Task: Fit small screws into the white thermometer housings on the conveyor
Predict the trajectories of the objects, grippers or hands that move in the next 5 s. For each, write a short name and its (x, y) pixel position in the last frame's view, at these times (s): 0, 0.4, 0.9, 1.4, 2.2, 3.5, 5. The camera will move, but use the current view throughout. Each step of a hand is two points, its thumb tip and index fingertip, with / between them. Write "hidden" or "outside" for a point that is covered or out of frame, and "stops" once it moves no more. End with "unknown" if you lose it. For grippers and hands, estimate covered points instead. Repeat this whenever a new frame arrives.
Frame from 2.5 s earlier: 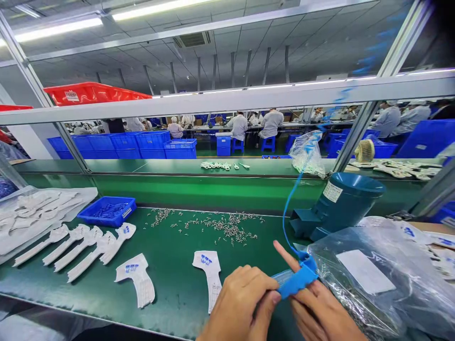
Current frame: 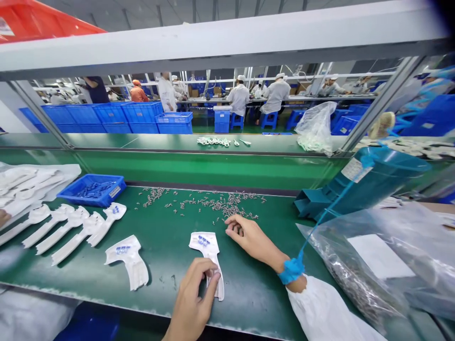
white thermometer housing with blue buttons: (210, 254) (212, 252) (207, 258) (207, 263) stops
left hand: (215, 275)/(219, 273) (221, 252)/(225, 245) (218, 261)/(216, 251) (232, 279)/(209, 244) (243, 296)/(209, 242) stops
right hand: (227, 230)/(225, 226) (221, 248)/(220, 242) (215, 253)/(219, 261) (212, 260)/(218, 267) (210, 266)/(216, 272) (222, 232)/(218, 233) (219, 267)/(221, 263)

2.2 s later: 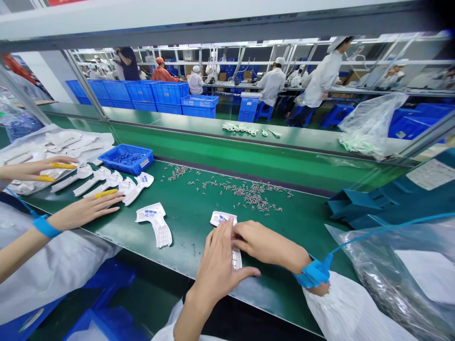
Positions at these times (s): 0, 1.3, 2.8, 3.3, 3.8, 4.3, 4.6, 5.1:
white thermometer housing with blue buttons: (230, 235) (231, 233) (229, 236) (232, 232) (234, 219) (253, 214) (254, 209) (251, 207)
left hand: (259, 275)/(233, 219) (258, 273)/(236, 220) (259, 273)/(236, 219) (251, 272)/(237, 220) (244, 234)/(238, 213) (240, 219)/(235, 200) (254, 225)/(244, 201) (245, 224)/(235, 200)
right hand: (230, 241)/(235, 248) (244, 214)/(239, 214) (238, 245)/(240, 242) (246, 227)/(258, 240) (283, 201)/(279, 197) (276, 211)/(273, 207) stops

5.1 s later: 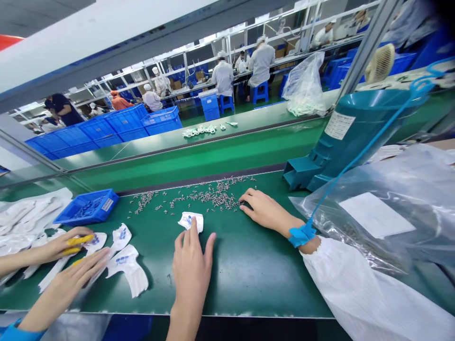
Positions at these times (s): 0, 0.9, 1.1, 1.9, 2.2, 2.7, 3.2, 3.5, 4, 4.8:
white thermometer housing with blue buttons: (193, 225) (215, 152) (218, 150) (220, 157) stops
white thermometer housing with blue buttons: (131, 267) (131, 267) (130, 266) (127, 262) (171, 260) (213, 255) stops
left hand: (212, 234)/(196, 215) (221, 153)/(213, 147) (227, 152)/(222, 148) (151, 272)/(141, 256) (187, 283)/(181, 258) (232, 208)/(233, 200) (231, 203)/(233, 203) (230, 201)/(233, 205) (230, 201)/(233, 204) (233, 203)/(234, 194)
right hand: (242, 206)/(240, 204) (243, 204)/(241, 207) (243, 202)/(240, 203) (243, 204)/(243, 205) (247, 206)/(242, 206) (242, 204)/(243, 206) (232, 202)/(235, 200) (234, 202)/(237, 200) (235, 200)/(237, 206) (241, 199)/(243, 206)

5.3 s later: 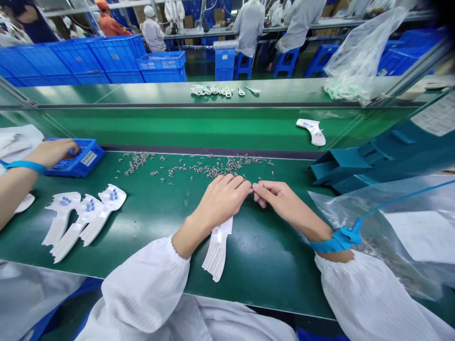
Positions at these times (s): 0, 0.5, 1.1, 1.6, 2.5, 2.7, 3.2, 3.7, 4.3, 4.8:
white thermometer housing with blue buttons: (218, 242) (218, 242) (218, 242) (218, 242) (218, 242) (218, 242) (218, 242) (218, 242) (218, 242) (214, 232)
left hand: (250, 190)/(244, 194) (251, 192)/(248, 194) (249, 186)/(249, 190) (250, 186)/(251, 186) (258, 189)/(257, 202) (255, 190)/(250, 208) (258, 195)/(259, 194) (250, 193)/(250, 206) (244, 187)/(251, 190) (228, 283)/(228, 239)
right hand: (252, 184)/(257, 202) (253, 189)/(258, 202) (256, 188)/(248, 187) (254, 184)/(254, 195) (260, 192)/(261, 200) (259, 198)/(259, 206) (261, 194)/(259, 200) (257, 202)/(255, 210) outside (326, 168)/(319, 168)

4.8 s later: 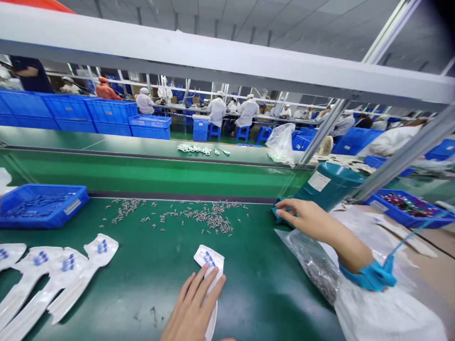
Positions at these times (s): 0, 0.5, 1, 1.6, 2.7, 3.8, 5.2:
white thermometer housing with blue buttons: (211, 273) (211, 273) (213, 277) (224, 270) (222, 270) hidden (229, 247)
left hand: (227, 337)/(225, 277) (224, 324)/(225, 280) (227, 337)/(226, 278) (255, 321)/(227, 249) (256, 321)/(226, 248) unknown
right hand: (280, 211)/(277, 211) (284, 226)/(278, 228) (242, 223)/(240, 222) (233, 270)/(232, 274) (248, 216)/(247, 215) (229, 280)/(232, 292) (245, 212)/(245, 210)

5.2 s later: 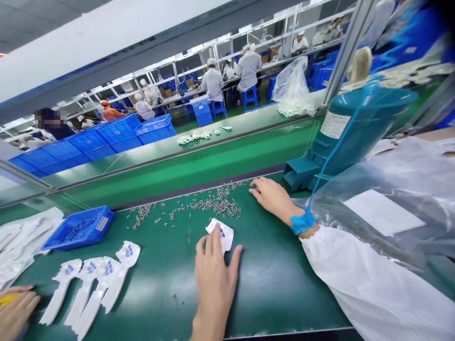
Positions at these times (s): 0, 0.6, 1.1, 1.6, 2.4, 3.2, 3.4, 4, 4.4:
white thermometer housing with blue buttons: (223, 238) (231, 232) (216, 158) (229, 166) stops
white thermometer housing with blue buttons: (100, 288) (100, 288) (100, 288) (100, 288) (128, 292) (228, 256) stops
left hand: (233, 245)/(219, 222) (236, 225)/(225, 209) (226, 149)/(216, 143) (206, 180)/(195, 172) (172, 297)/(163, 279) (236, 208)/(234, 204) (237, 208)/(235, 205) (229, 203)/(230, 198) (233, 203)/(232, 197)
right hand: (251, 190)/(251, 188) (251, 194)/(250, 193) (252, 194)/(250, 194) (251, 196)/(247, 197) (249, 203)/(245, 199) (234, 204)/(236, 206) (234, 204)/(236, 205) stops

